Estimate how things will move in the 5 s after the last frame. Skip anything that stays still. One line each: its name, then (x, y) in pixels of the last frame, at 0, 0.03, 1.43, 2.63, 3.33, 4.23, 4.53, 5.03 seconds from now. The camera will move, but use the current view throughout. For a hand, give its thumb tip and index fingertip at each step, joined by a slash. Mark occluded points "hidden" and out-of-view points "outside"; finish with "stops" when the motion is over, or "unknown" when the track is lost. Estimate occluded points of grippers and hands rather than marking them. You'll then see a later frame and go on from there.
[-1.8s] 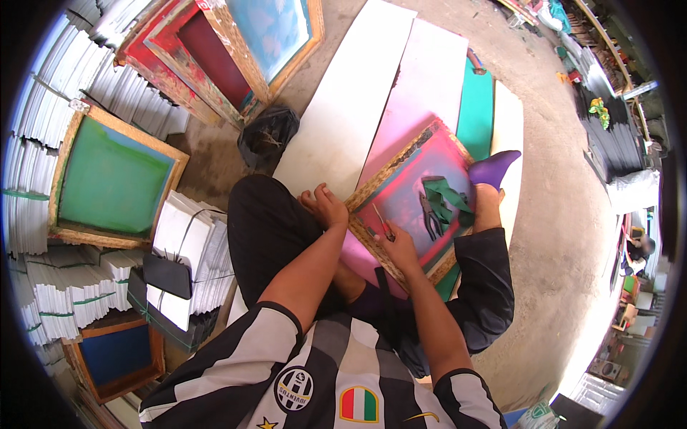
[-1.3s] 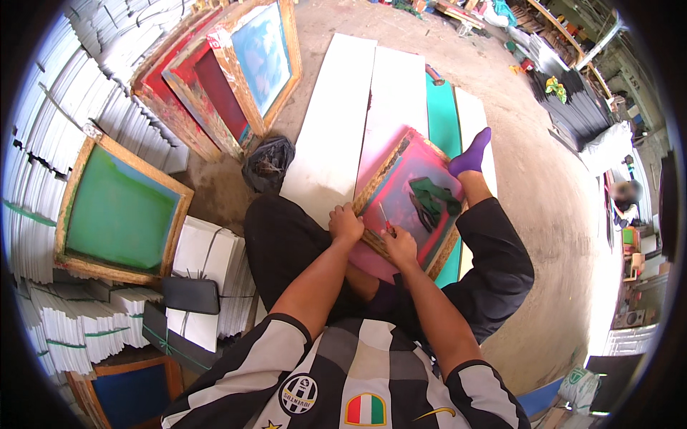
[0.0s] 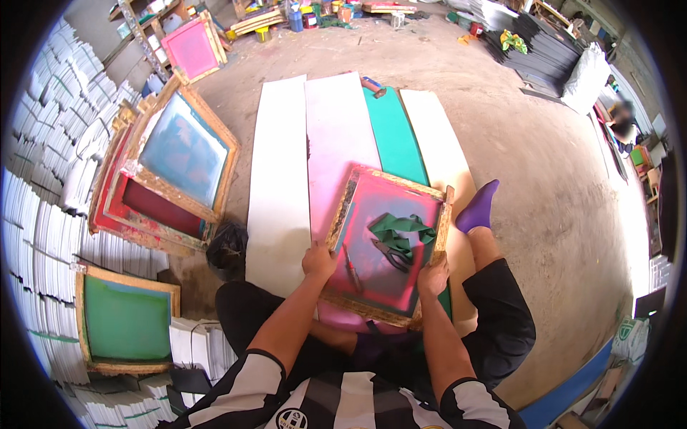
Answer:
wooden screen-printing frame with pink mesh: (384, 242) (381, 244) (371, 228) (376, 226) (374, 226) (373, 226) (376, 227) (369, 230)
left hand: (333, 254)/(321, 244) (332, 255)/(320, 244) (324, 266)/(317, 260) (285, 263)/(274, 261) (285, 258)/(282, 259) (229, 251)/(232, 258) (242, 251)/(238, 252) (322, 271)/(336, 253)
right hand: (426, 265)/(444, 254) (426, 265)/(443, 254) (423, 227)/(430, 211) (412, 256)/(418, 241) (413, 261)/(418, 245) (412, 264)/(417, 249) (415, 268)/(422, 251) (429, 264)/(448, 245)

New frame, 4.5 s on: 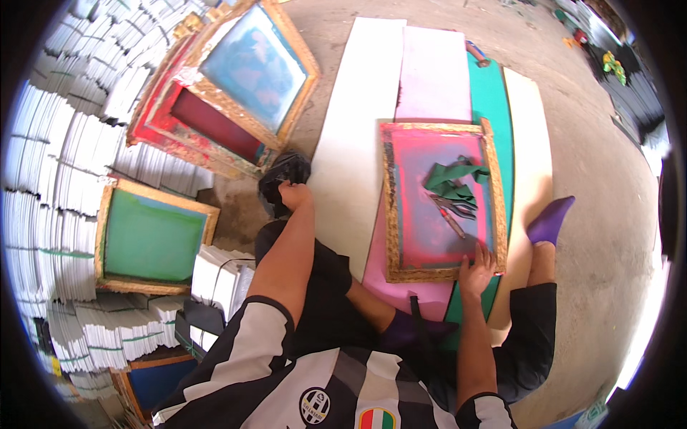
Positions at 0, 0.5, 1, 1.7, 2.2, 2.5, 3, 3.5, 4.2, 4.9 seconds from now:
wooden screen-printing frame with pink mesh: (442, 199) (437, 201) (432, 191) (425, 182) (423, 181) (423, 182) (430, 178) (403, 166) stops
black-handled pliers: (455, 207) (455, 207) (455, 207) (439, 181) (442, 181) (455, 178) (494, 249) (474, 274) (457, 265) (455, 262)
left hand: (295, 183)/(291, 183) (375, 228)/(396, 214) (383, 229)/(394, 217) (389, 237)/(400, 223) (390, 241)/(399, 221) (391, 240)/(400, 223) (423, 243)/(422, 224) (407, 230)/(402, 212) (402, 234)/(399, 216) (407, 237)/(403, 219)
right hand: (467, 257)/(480, 243) (481, 258)/(506, 247) (504, 233)/(515, 213) (438, 193)/(438, 173) (442, 197)/(445, 181) (448, 190)/(455, 185) (487, 242)/(484, 238) (462, 268)/(462, 263) (445, 265)/(446, 266) (445, 264)/(446, 265)

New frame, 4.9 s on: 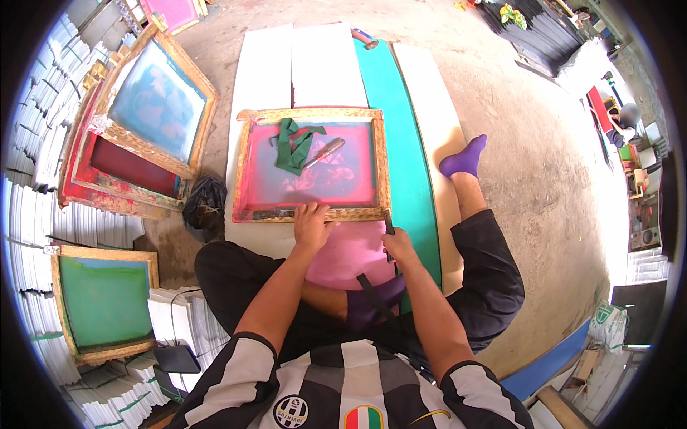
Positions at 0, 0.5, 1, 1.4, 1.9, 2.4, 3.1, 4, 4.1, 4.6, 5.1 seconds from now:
wooden screen-printing frame with pink mesh: (311, 164) (310, 164) (311, 165) (312, 164) (313, 165) (310, 165) (331, 166) (333, 168) (333, 168) (328, 163) (342, 159)
black-handled pliers: (389, 230) (390, 228) (388, 229) (388, 228) (389, 228) (388, 225) (411, 231) (415, 229) (410, 229) (407, 224) (413, 228)
left hand: (336, 223)/(327, 208) (338, 221)/(329, 205) (336, 222)/(327, 206) (335, 222)/(327, 205) (334, 224)/(327, 208) (336, 222)/(327, 205) (366, 225)/(358, 209) (337, 211)/(317, 191) (278, 201)/(254, 201) (261, 206)/(256, 203) (268, 195)/(263, 190)
right hand: (383, 237)/(385, 238) (385, 233)/(386, 233) (381, 233)/(383, 233) (384, 234)/(385, 234) (385, 237)/(387, 237) (388, 233)/(388, 233) (409, 236)/(411, 235) (410, 236)/(413, 235) (407, 237)/(410, 235) (406, 228)/(406, 226) (411, 232)/(413, 230)

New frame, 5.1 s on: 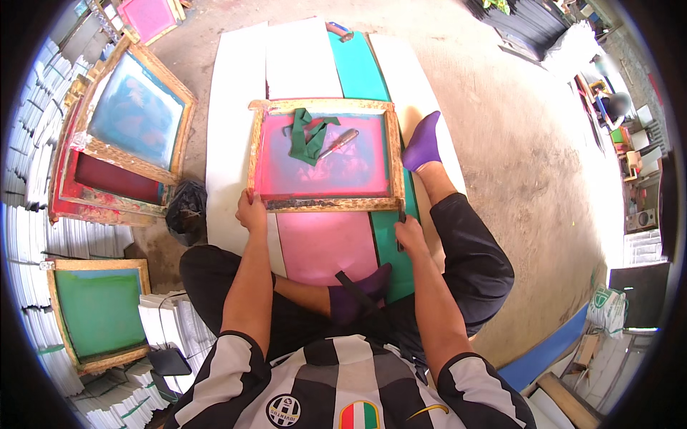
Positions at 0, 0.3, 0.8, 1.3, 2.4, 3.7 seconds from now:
black-handled pliers: (401, 221) (407, 219) (407, 220) (405, 221) (388, 226) hidden
left hand: (254, 194)/(249, 190) (258, 191)/(254, 185) (310, 206)/(300, 190) (325, 215)/(320, 199) (247, 219)/(247, 223) (271, 210)/(265, 212)
right hand: (399, 224)/(402, 222) (406, 221)/(409, 218) (408, 227)/(411, 224) (400, 228)/(400, 229) (382, 234)/(385, 233) (413, 217)/(420, 213)

